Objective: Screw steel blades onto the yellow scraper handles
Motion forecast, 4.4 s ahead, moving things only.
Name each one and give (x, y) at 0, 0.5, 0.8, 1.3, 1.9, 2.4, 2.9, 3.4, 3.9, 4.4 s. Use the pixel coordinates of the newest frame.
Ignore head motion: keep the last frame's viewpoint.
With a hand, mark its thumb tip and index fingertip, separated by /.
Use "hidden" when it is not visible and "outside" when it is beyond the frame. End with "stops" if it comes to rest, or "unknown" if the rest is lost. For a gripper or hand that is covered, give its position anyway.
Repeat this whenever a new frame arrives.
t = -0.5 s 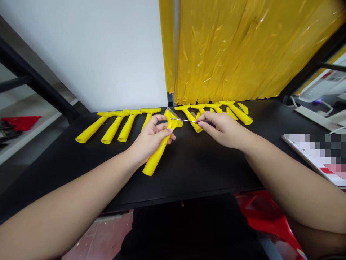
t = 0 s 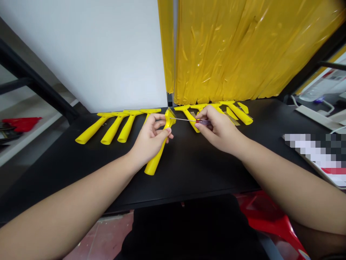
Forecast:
yellow scraper with steel blade: (162, 146) (161, 146) (161, 146) (161, 145) (161, 145) (162, 145) (162, 142) (162, 143) (161, 143) (147, 130)
small red-handled screwdriver: (196, 121) (193, 123) (193, 124) (194, 121) (194, 124) (193, 124) (195, 124) (193, 127) (191, 122) (215, 102)
left hand: (172, 130)/(165, 121) (172, 128)/(164, 120) (172, 128)/(164, 119) (172, 129)/(165, 119) (171, 130)/(165, 120) (170, 129)/(165, 118) (173, 130)/(166, 115) (174, 134)/(171, 118) (171, 127)/(167, 121) (150, 114)/(147, 112)
right hand: (196, 126)/(199, 123) (193, 124)/(199, 131) (191, 129)/(197, 125) (194, 123)/(198, 127) (194, 121)/(197, 132) (191, 127)/(195, 127) (191, 122)/(202, 132) (191, 127)/(194, 135) (190, 124)/(193, 130) (210, 106)/(213, 107)

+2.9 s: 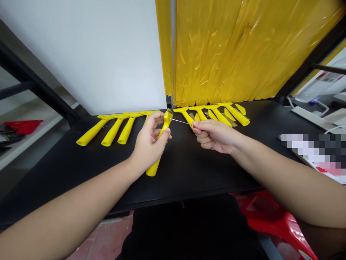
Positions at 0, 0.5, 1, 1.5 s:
yellow scraper with steel blade: (161, 143) (161, 144) (160, 144) (147, 132)
small red-handled screwdriver: (192, 126) (191, 128) (189, 123) (212, 104)
left hand: (171, 131)/(165, 117) (173, 135)/(169, 120) (170, 129)/(166, 122) (150, 116)/(147, 114)
right hand: (189, 123)/(200, 133) (190, 129)/(192, 136) (188, 125)/(191, 131) (207, 107)/(210, 108)

